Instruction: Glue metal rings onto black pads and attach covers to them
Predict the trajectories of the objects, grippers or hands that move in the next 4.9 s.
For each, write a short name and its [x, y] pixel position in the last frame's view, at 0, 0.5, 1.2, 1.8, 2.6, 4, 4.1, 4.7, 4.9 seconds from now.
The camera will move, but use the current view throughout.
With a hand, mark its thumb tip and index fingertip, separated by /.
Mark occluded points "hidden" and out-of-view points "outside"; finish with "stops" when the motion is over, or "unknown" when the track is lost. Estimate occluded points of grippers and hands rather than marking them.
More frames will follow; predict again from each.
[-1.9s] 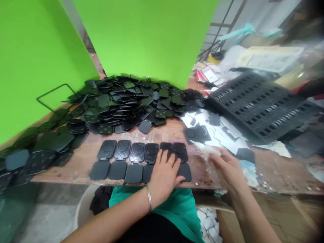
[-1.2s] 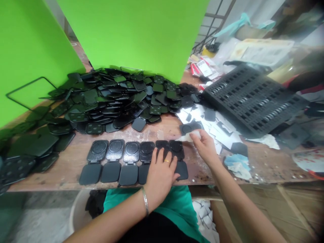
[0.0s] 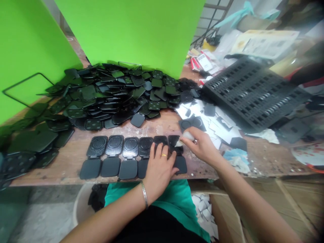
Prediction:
small white glue bottle: [186, 138] [188, 129] [175, 130] [171, 138] [174, 132] [155, 131] [159, 133] [140, 132] [141, 133]
left hand: [177, 169]/[175, 151] [177, 168]/[175, 152] [162, 168]/[161, 153] [163, 169]/[161, 153] [154, 169]/[150, 151] [148, 171]/[145, 154] [147, 172]/[144, 154] [133, 172]/[129, 157] [134, 172]/[129, 156]
right hand: [182, 137]/[185, 140] [185, 128]/[190, 131] [174, 126]/[178, 131] [167, 136]/[175, 139] [173, 127]/[177, 132] [151, 129]/[157, 132] [156, 129]/[162, 133] [137, 127]/[143, 130] [137, 130]/[144, 133]

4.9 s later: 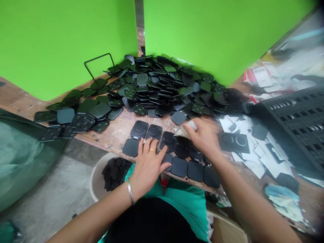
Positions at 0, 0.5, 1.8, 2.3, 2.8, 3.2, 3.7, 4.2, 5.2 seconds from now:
small white glue bottle: [186, 129] [174, 126] [170, 124] [157, 119] [170, 118] [154, 117] [151, 120] [139, 115] [246, 160]
left hand: [168, 163]/[166, 146] [168, 163]/[166, 147] [154, 153]/[152, 141] [154, 154]/[152, 140] [148, 150]/[146, 135] [137, 148]/[135, 137] [137, 149]/[135, 137] [137, 149]/[135, 136] [160, 149]/[164, 139]
right hand: [184, 125]/[190, 130] [172, 124]/[177, 127] [167, 121]/[172, 124] [154, 117]/[159, 119] [167, 113]/[171, 118] [152, 111]/[157, 115] [148, 117]/[154, 120] [137, 113]/[141, 115] [241, 163]/[244, 158]

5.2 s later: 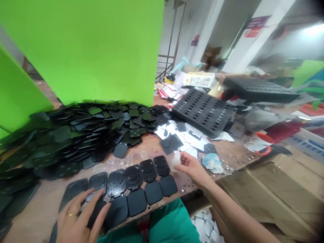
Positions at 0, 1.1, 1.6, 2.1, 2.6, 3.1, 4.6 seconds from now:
black plate with two circular recesses: [171, 143] [171, 143] [172, 145] [173, 145] [175, 150] stops
left hand: [106, 207]/[108, 190] [141, 194]/[143, 182] [136, 198]/[138, 186] [126, 202]/[129, 191] [134, 199]/[137, 189] [150, 195]/[150, 186] [173, 196]/[168, 179]
right hand: [174, 166]/[175, 160] [225, 148]/[243, 142] [175, 147]/[180, 141] [179, 140]/[180, 140] [181, 146]/[184, 142] [203, 113]/[200, 112] [168, 168]/[163, 167]

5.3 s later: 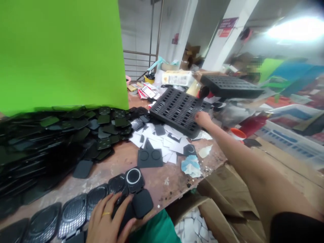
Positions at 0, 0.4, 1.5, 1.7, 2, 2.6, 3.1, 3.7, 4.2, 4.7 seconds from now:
silver metal ring: hidden hidden hidden hidden hidden hidden hidden [196, 113] [111, 196] [97, 201]
left hand: [131, 215]/[130, 197] [125, 218]/[124, 201] [129, 226]/[126, 204] [129, 225]/[126, 204] [128, 224]/[126, 203] [127, 224]/[126, 203] [115, 225]/[112, 211] [98, 230]/[96, 216] [101, 239]/[102, 219] [102, 241]/[102, 220]
right hand: [192, 117]/[194, 118] [194, 115]/[196, 113] [124, 195]/[123, 197] [127, 188]/[127, 190] [120, 191]/[113, 180] [123, 187]/[117, 178] [198, 115]/[199, 117] [198, 113]/[198, 113] [115, 186]/[111, 190] [104, 206]/[96, 208]

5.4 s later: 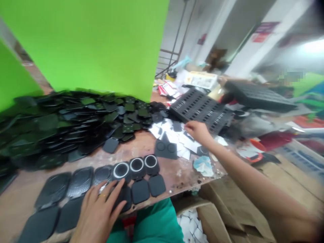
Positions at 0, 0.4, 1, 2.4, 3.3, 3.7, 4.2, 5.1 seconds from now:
silver metal ring: hidden hidden hidden hidden hidden hidden [182, 117] [83, 181]
right hand: [187, 130]/[184, 130] [216, 120]/[218, 121] unknown

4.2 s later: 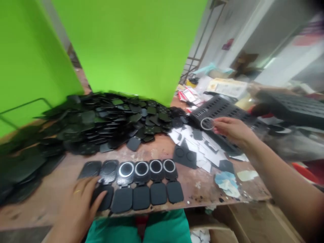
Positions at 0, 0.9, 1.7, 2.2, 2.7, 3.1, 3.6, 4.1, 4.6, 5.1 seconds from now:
silver metal ring: [207, 124] [110, 170] stops
silver metal ring: hidden hidden hidden hidden [210, 124] [159, 145] [90, 173] [91, 173] [90, 169] [90, 169]
left hand: [103, 189]/[103, 175] [107, 200]/[108, 184] unknown
right hand: [212, 123]/[213, 123] [114, 174]/[112, 176] [236, 127]/[234, 128] [248, 131]/[249, 132] [215, 125]/[217, 124] [115, 164]/[117, 168] [97, 178]/[98, 181] [102, 172]/[101, 175] [104, 171]/[104, 171] [189, 160]/[191, 149]

